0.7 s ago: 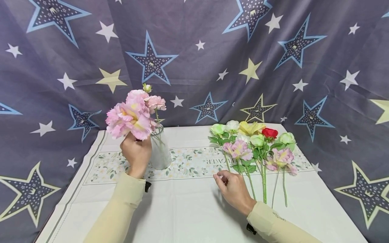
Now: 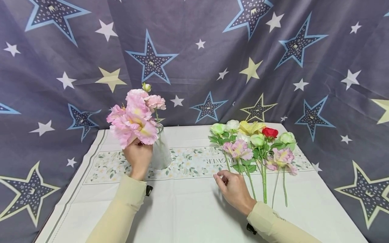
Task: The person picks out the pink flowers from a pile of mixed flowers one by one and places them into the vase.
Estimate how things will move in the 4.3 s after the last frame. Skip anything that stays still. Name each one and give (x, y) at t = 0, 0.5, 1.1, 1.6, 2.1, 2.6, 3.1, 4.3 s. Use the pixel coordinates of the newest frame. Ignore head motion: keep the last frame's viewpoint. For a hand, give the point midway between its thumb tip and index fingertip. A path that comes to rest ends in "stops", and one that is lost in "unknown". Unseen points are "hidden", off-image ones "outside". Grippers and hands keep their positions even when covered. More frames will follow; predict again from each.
left hand: (143, 134) (143, 140) (148, 141) (163, 149) (176, 161) (177, 165) (176, 167) (175, 173)
right hand: (210, 175) (210, 175) (211, 175) (213, 174) (217, 172) (221, 170) (227, 169) (238, 177)

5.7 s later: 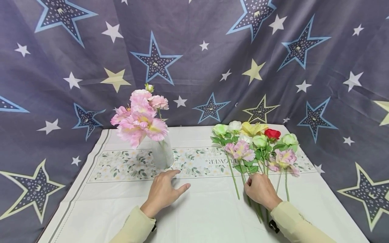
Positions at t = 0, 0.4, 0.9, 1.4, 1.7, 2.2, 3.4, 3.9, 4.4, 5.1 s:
pink and yellow ruffled flower: (240, 151) (238, 147) (235, 138) (231, 134) (227, 133) (219, 133) (202, 136) (196, 138) (193, 139) (191, 135)
left hand: (180, 177) (180, 177) (182, 177) (185, 176) (186, 176) (190, 176) (199, 172) (200, 167) (202, 167) (198, 162)
right hand: (242, 186) (242, 182) (238, 176) (233, 173) (230, 173) (223, 174) (210, 178) (206, 180) (204, 181) (205, 177)

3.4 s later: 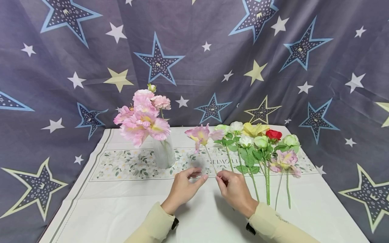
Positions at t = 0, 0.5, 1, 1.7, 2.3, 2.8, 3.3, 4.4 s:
pink and yellow ruffled flower: (204, 136) (198, 138) (194, 139) (193, 135) (184, 120) (174, 109) (148, 98) (108, 84)
left hand: (200, 172) (202, 166) (204, 167) (200, 162) (190, 145) (177, 133) (162, 122) (136, 108)

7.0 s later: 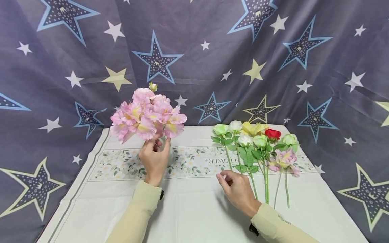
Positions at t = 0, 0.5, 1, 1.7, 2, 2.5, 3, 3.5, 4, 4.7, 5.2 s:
pink and yellow ruffled flower: (284, 161) (284, 161) (284, 161) (284, 161) (284, 161) (284, 161) (284, 161) (284, 161) (283, 161) (281, 155) (279, 144)
left hand: (162, 136) (170, 146) (177, 152) (178, 159) (177, 160) (176, 163) (175, 164) (174, 164) (175, 166) stops
right hand: (213, 174) (215, 174) (219, 173) (231, 172) (239, 172) (250, 172) (263, 175) (269, 180) (273, 187) (275, 183) (273, 176)

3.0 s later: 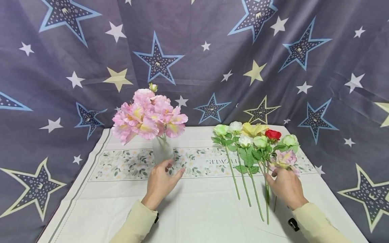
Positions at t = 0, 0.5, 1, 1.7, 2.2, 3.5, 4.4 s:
pink and yellow ruffled flower: (284, 161) (284, 161) (284, 161) (282, 155) (279, 145) (250, 134) (229, 131)
left hand: (175, 164) (175, 165) (175, 166) (175, 167) (176, 168) (182, 171) (189, 172)
right hand: (263, 176) (269, 181) (273, 187) (275, 184) (274, 177) (246, 171) (229, 169)

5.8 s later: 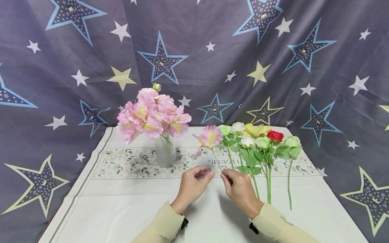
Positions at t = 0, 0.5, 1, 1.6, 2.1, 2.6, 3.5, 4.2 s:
pink and yellow ruffled flower: (208, 138) (203, 141) (201, 143) (193, 140) (173, 127) (155, 122) (130, 101) (123, 98)
left hand: (208, 170) (209, 166) (208, 165) (199, 160) (182, 149) (168, 140) (144, 118) (138, 120)

